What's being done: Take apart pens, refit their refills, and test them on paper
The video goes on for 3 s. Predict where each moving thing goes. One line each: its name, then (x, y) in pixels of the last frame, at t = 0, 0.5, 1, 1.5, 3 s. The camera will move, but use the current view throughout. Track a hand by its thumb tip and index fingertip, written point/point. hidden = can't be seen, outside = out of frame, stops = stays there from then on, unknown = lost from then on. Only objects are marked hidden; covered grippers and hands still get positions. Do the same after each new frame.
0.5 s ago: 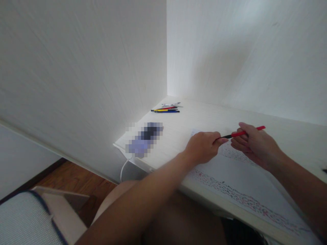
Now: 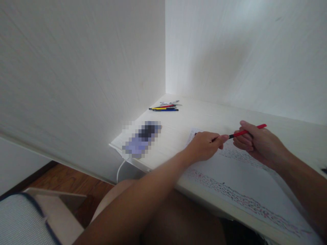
red pen barrel: (242, 133) (234, 130) (229, 132) (230, 131) (227, 136)
black pen grip section: (228, 137) (215, 134) stops
left hand: (229, 136)/(221, 150) (226, 133)/(221, 140) (220, 134)/(218, 132) (218, 130)/(214, 138) (214, 134)/(215, 134)
right hand: (237, 122)/(253, 141) (236, 124)/(244, 139) (236, 129)/(240, 132) (236, 133)/(238, 131) (232, 136)/(231, 136)

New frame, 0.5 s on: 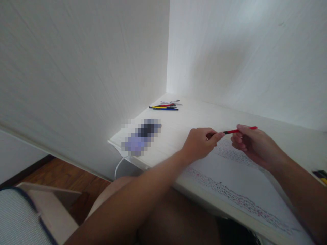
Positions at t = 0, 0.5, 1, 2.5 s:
red pen barrel: (233, 131) (228, 133) (229, 133) (226, 137)
left hand: (225, 134)/(220, 140) (220, 135)/(217, 133) (218, 131)/(213, 139) (214, 135)/(214, 134)
right hand: (235, 125)/(242, 140) (235, 130)/(238, 134) (235, 135)/(237, 133) (230, 137)/(230, 137)

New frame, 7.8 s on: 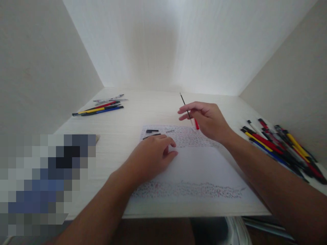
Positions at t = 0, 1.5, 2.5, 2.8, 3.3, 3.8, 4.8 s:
thin pen refill: (186, 108) (187, 114) (203, 138) stops
left hand: (174, 152)/(175, 149) (174, 140)/(171, 133) (182, 155)/(175, 141) (182, 155)/(175, 142) (182, 155)/(175, 141) stops
right hand: (189, 112)/(180, 114) (176, 122)/(177, 127) (189, 146)/(191, 146) stops

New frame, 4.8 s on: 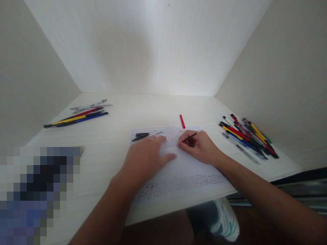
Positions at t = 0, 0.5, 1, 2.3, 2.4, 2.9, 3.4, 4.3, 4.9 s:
black pen grip section: (138, 139) (138, 139) (138, 139) (138, 139) (138, 139) (138, 139) (138, 139) (146, 136) (148, 139)
thin pen refill: (190, 137) (190, 137) (213, 145) (219, 163) (219, 163) (223, 162) (179, 121) (169, 126) (164, 127)
left hand: (173, 153)/(165, 140) (172, 153)/(165, 140) (173, 153)/(164, 138) (169, 144)/(162, 137) (168, 144)/(162, 137) (166, 141)/(161, 137) (133, 130)/(133, 127) (141, 138)/(143, 137) (142, 137)/(145, 139)
right hand: (180, 145)/(179, 146) (180, 146)/(180, 146) (199, 151)/(200, 151) (207, 172)/(206, 172) (206, 172)/(205, 172) (210, 170)/(208, 169) (173, 119)/(164, 124) (162, 131)/(161, 132) (160, 132)/(157, 135)

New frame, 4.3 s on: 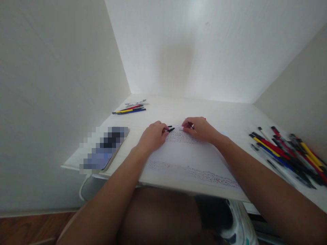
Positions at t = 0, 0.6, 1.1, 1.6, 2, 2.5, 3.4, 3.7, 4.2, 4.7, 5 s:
black pen grip section: (171, 130) (172, 132) (173, 132) (175, 124) (177, 126) (177, 127) (176, 126) (177, 127) (176, 128) (158, 122) (155, 123)
thin pen refill: (191, 126) (188, 125) (187, 126) (198, 113) (194, 114) (192, 116) (186, 119) (186, 120) (185, 122) (162, 117) (158, 118)
left hand: (167, 131)/(168, 131) (167, 130)/(170, 133) (167, 131)/(171, 132) (172, 127)/(176, 125) (173, 128)/(177, 127) (174, 129)/(178, 128) (173, 129)/(176, 127) (173, 129)/(176, 128) (171, 131)/(174, 130) (155, 126)/(157, 123) (151, 128)/(152, 126)
right hand: (185, 129)/(184, 130) (183, 129)/(180, 131) (183, 130)/(180, 132) (186, 110)/(181, 111) (188, 107)/(181, 118) (185, 111)/(181, 123) (190, 106)/(185, 116) (190, 107)/(186, 117) (188, 111)/(183, 121) (203, 120)/(201, 122) (202, 129)/(199, 129)

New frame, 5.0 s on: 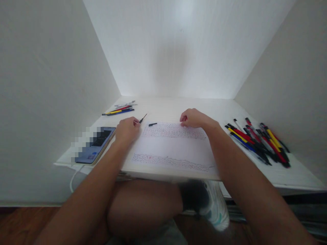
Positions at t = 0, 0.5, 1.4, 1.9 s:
left hand: (137, 125)/(138, 124) (146, 122)/(147, 121) (159, 126)/(163, 126) (160, 120)/(165, 121)
right hand: (184, 124)/(182, 124) (186, 127)/(184, 126) (181, 129)/(179, 131) (171, 127)/(167, 128)

